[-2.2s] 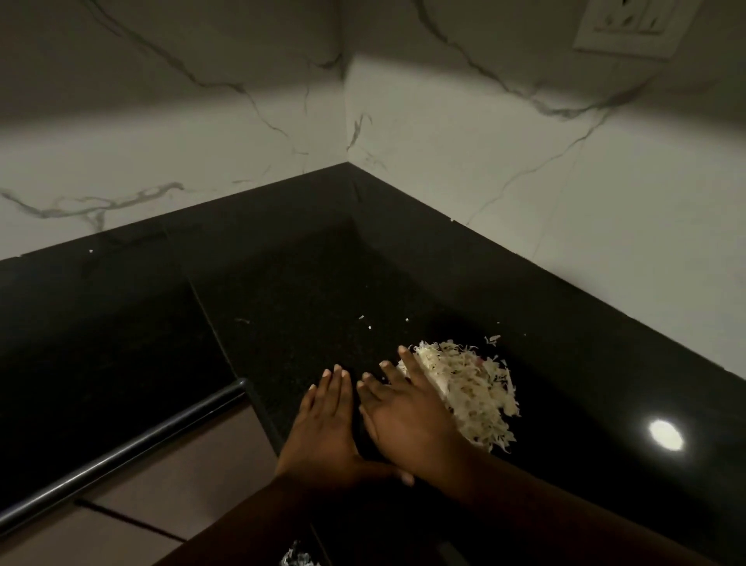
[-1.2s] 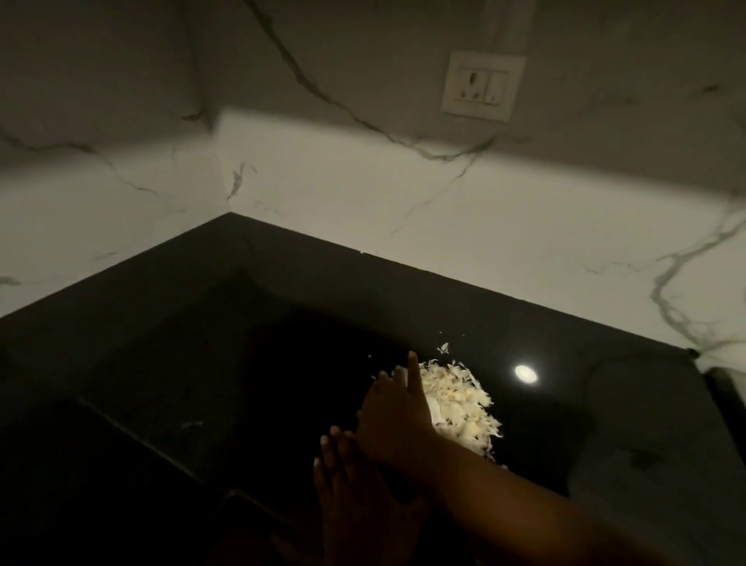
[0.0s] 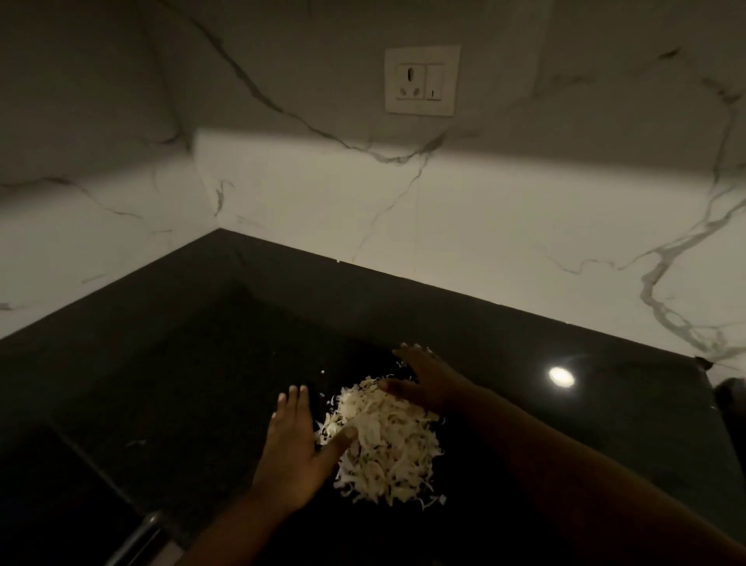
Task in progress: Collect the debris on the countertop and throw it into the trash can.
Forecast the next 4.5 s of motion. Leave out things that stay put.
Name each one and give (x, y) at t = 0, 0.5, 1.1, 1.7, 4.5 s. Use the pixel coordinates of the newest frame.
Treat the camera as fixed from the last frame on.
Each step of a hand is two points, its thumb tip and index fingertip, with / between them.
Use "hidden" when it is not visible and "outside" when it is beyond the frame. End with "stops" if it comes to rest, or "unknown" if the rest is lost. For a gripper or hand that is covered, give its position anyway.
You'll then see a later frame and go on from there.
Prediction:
pile of pale vegetable peel scraps: (385, 441) (378, 450) (363, 442) (348, 418) outside
left hand: (353, 425)/(301, 380) (360, 435)/(321, 370) (318, 408)/(318, 372) (354, 465)/(332, 393) outside
right hand: (379, 383)/(392, 351) (403, 511)/(405, 395) (364, 485)/(387, 382) (342, 454)/(341, 418) outside

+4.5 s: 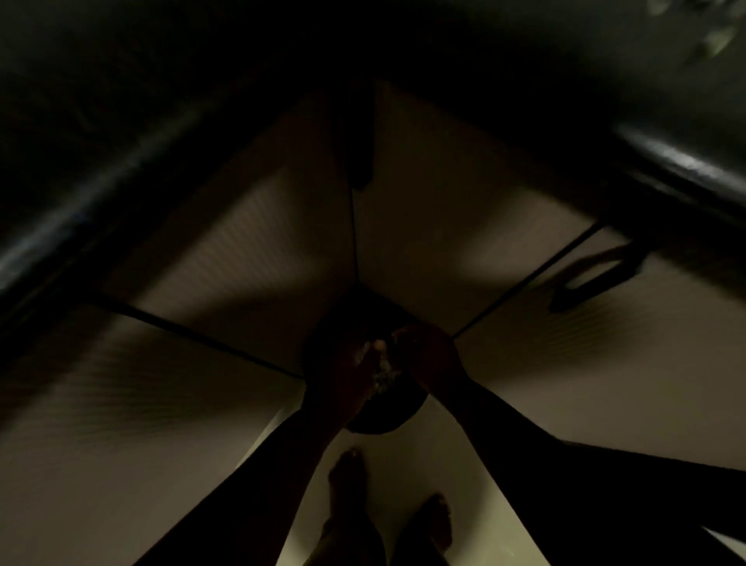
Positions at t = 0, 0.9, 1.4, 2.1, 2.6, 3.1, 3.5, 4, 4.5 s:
pile of pale vegetable peel scraps: (380, 368) hidden outside outside outside outside outside outside outside
right hand: (400, 342)/(397, 330) outside outside outside outside (646, 1)/(574, 51) outside outside outside

